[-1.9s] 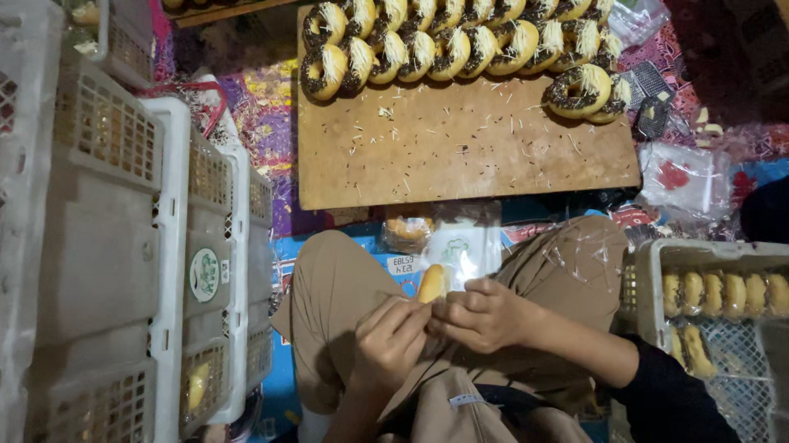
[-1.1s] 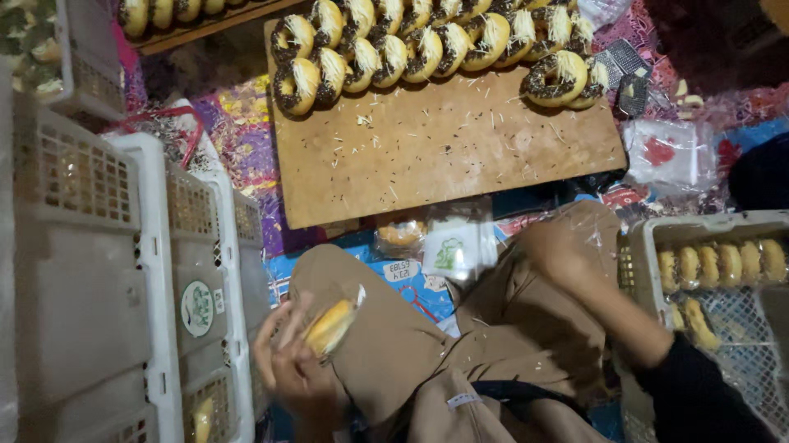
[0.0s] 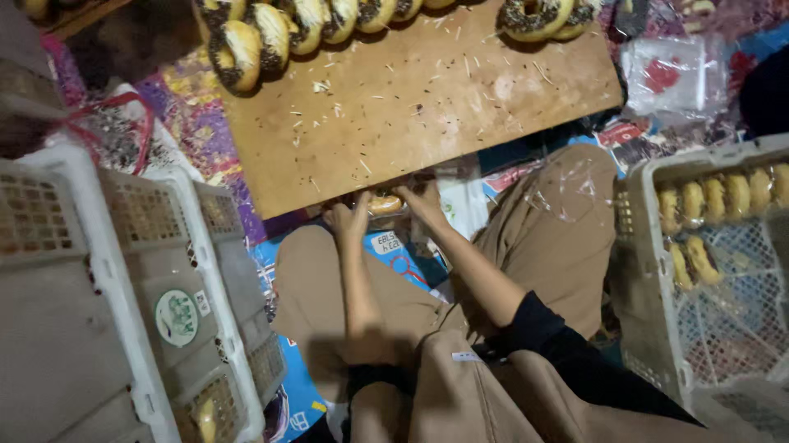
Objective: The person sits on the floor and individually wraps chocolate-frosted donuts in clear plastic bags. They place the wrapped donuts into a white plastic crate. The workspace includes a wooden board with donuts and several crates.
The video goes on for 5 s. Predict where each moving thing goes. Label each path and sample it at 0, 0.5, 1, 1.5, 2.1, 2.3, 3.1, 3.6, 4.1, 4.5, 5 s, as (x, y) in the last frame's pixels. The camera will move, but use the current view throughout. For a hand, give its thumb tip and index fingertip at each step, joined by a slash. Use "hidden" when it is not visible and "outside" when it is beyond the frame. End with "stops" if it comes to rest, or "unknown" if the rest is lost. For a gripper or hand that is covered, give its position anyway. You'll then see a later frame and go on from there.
wrapped donut: (383, 203) (375, 198) (339, 312) (341, 302) outside (783, 249) outside (788, 270) stops
stack of wrapped donuts: (385, 212) (387, 213) (399, 340) (395, 337) (767, 274) (749, 249) (745, 266) stops
clear plastic bag with green logo: hidden hidden hidden hidden hidden hidden hidden (439, 210) (453, 220) (462, 216) (454, 199)
left hand: (366, 187)/(356, 190) (367, 191)/(370, 184) (455, 318)/(434, 270) (485, 338)/(475, 285) (515, 312)/(512, 262) (471, 281)/(470, 246) (439, 274)/(427, 253) (420, 225)/(409, 206) (464, 208)/(460, 206) (494, 237)/(500, 218) (428, 200)/(439, 186)
right hand: (394, 182)/(407, 170) (380, 211)/(382, 195) (416, 364)/(376, 293) (398, 344)/(376, 293) (745, 292)/outside (735, 258)/(782, 241) (735, 217)/(755, 211) (449, 200)/(454, 194) (480, 237)/(476, 230) (486, 243)/(483, 227) (458, 279)/(441, 230)

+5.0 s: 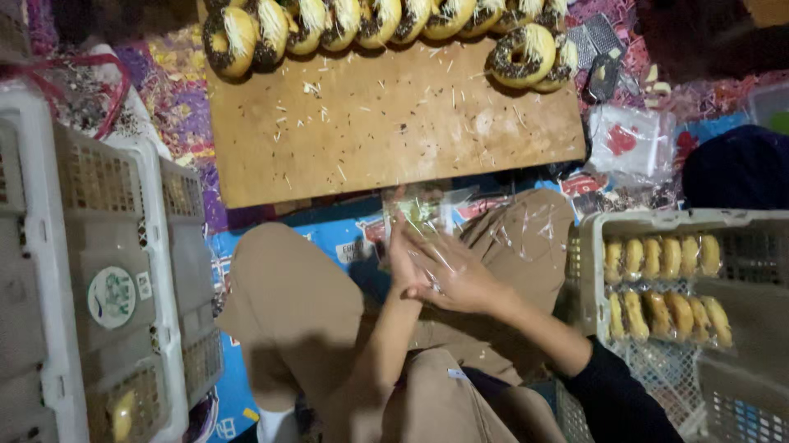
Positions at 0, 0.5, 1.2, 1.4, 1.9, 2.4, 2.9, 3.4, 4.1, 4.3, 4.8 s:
chocolate and cheese donut: (521, 55) (475, 78) (354, 230) (371, 252) (408, 290) (313, 335) (323, 350) (300, 349) (319, 255) (345, 220) (344, 220)
clear plastic bag with green logo: (419, 219) (303, 195) (345, 224) (363, 249) (409, 291) (320, 337) (325, 354) (302, 355) (319, 258) (344, 222) (344, 221)
clear plastic bag with green logo: hidden (410, 229) (410, 229) (410, 229) (410, 229) (410, 229) (410, 229) (410, 229) (410, 229) (410, 229) (422, 239)
left hand: (393, 217)/(407, 205) (258, 212)/(296, 178) (336, 243)/(368, 186) (378, 269)/(391, 220) (401, 307)/(399, 298) (304, 358)/(301, 354) (291, 326)/(288, 325) (252, 324)/(252, 322) (299, 258)/(289, 263) (338, 217)/(317, 217) (407, 228)/(380, 198)
right hand: (413, 299)/(401, 248) (485, 109)/(497, 42) (391, 266)/(424, 209) (412, 275)/(429, 231) (429, 301)/(409, 280) (452, 221)/(452, 208) (347, 277)/(337, 281) (407, 312)/(398, 291) (406, 220)/(412, 219) (445, 185)/(448, 169) (446, 225)/(442, 223)

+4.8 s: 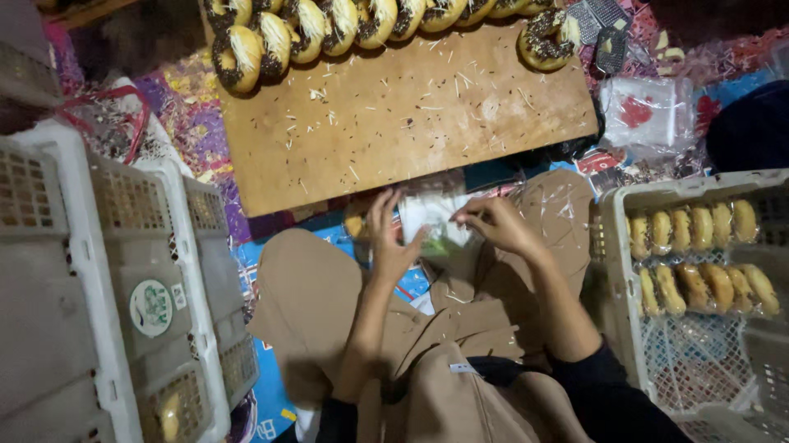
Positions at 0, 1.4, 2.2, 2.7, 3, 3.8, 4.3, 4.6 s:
chocolate and cheese donut: (547, 41) (547, 41) (547, 41) (547, 41) (547, 41) (547, 41) (439, 189) (404, 215)
clear plastic bag with green logo: (441, 234) (450, 306) (432, 292) (428, 238) (524, 167) (364, 182) (351, 163) (379, 208)
left hand: (425, 223)/(396, 196) (412, 256)/(422, 252) (413, 264)/(410, 264) (456, 261)/(457, 255) (445, 262)/(439, 261) (338, 171)/(347, 168) (323, 174)/(345, 151) (372, 217)/(391, 183)
right hand: (464, 217)/(460, 216) (442, 276)/(435, 261) (442, 278)/(429, 260) (447, 272)/(436, 254) (510, 208)/(504, 177) (519, 112)/(552, 57) (443, 216)/(473, 137) (419, 251)/(444, 180)

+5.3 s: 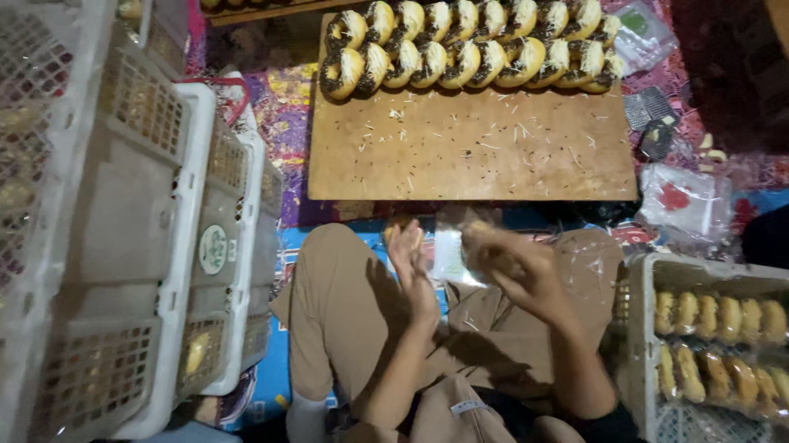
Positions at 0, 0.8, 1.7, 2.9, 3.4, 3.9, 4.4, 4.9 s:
chocolate and cheese donut: (476, 236) (454, 277) (364, 295) (401, 236) stops
chocolate and cheese donut: (341, 71) (341, 71) (341, 71) (341, 71) (341, 71) (327, 64) (358, 193) (384, 215)
clear plastic bag with green logo: (470, 234) (454, 280) (364, 296) (400, 237) stops
clear plastic bag with green logo: (466, 246) (466, 246) (466, 246) (461, 261) (492, 192) (284, 218) (291, 205) (374, 216)
left hand: (429, 253)/(421, 230) (456, 303)/(453, 288) (349, 303)/(343, 314) (437, 244)/(425, 227) (498, 254)/(483, 215) (255, 221)/(268, 211) (266, 211)/(283, 182) (389, 232)/(402, 184)
right hand: (475, 270)/(470, 244) (475, 309)/(476, 297) (395, 305)/(394, 310) (467, 247)/(469, 240) (463, 236)/(469, 204) (335, 96)/(332, 23) (358, 210)/(364, 164) (416, 248)/(415, 201)

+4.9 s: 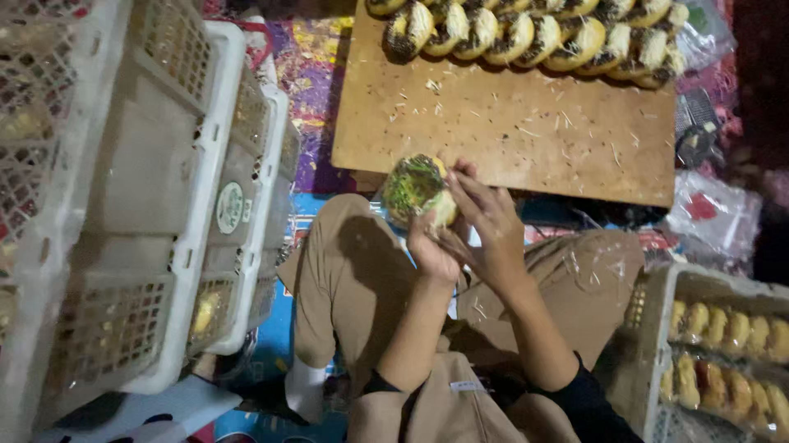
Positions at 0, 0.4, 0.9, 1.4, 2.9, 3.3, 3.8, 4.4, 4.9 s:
chocolate and cheese donut: (419, 193) (474, 234) (495, 240) (418, 283) (421, 211) stops
chocolate and cheese donut: (408, 30) (408, 30) (408, 30) (408, 30) (408, 30) (408, 30) (396, 28) (407, 201) (430, 218)
clear plastic bag with green logo: (411, 193) (476, 236) (495, 244) (421, 286) (421, 212) stops
clear plastic bag with green logo: (477, 245) (477, 245) (477, 245) (477, 245) (480, 241) (458, 188) (302, 216) (403, 205) (416, 211)
left hand: (425, 212)/(441, 163) (434, 247)/(432, 219) (476, 284)/(472, 278) (379, 274)/(382, 273) (497, 245)/(494, 239) (436, 208)/(429, 160) (268, 203)/(297, 188) (364, 205)/(380, 170) (412, 223)/(428, 181)
right hand: (450, 231)/(459, 182) (482, 265)/(477, 253) (498, 287)/(497, 263) (543, 246)/(546, 242) (497, 268)/(494, 259) (461, 217)/(459, 169) (402, 56)/outside (420, 234)/(446, 163) (484, 253)/(507, 207)

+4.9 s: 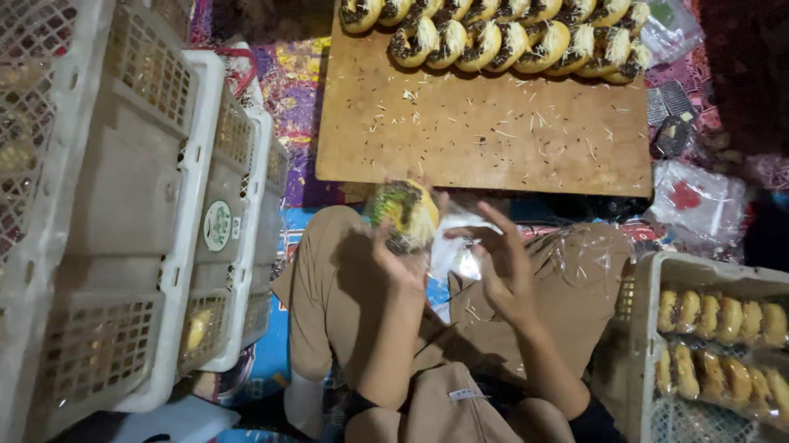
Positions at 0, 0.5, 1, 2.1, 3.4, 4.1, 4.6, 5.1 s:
chocolate and cheese donut: hidden hidden hidden hidden (404, 252) (435, 372) (541, 343) (678, 431)
chocolate and cheese donut: hidden hidden hidden hidden (407, 241) (425, 353) (546, 320) (712, 437)
chocolate and cheese donut: (406, 212) (406, 212) (406, 212) (406, 212) (409, 231) (408, 335) (543, 299) outside
chocolate and cheese donut: (404, 215) (479, 298) (427, 254) (375, 287) (411, 220) (406, 315) (570, 280) outside
clear plastic bag with green logo: (396, 212) (481, 303) (429, 260) (376, 294) (411, 223) (401, 316) (558, 278) outside
left hand: (386, 221)/(401, 181) (455, 258)/(447, 251) (427, 287)/(427, 270) (332, 260)/(344, 250) (412, 215)/(389, 220) (486, 328)/(454, 245) (594, 387)/(619, 300) (523, 343)/(530, 305)
right hand: (455, 246)/(473, 199) (499, 259)/(493, 210) (475, 250)/(474, 238) (506, 264)/(479, 236) (416, 232)/(413, 237) (417, 392)/(404, 292) (513, 361)/(527, 289) (658, 428)/(725, 432)

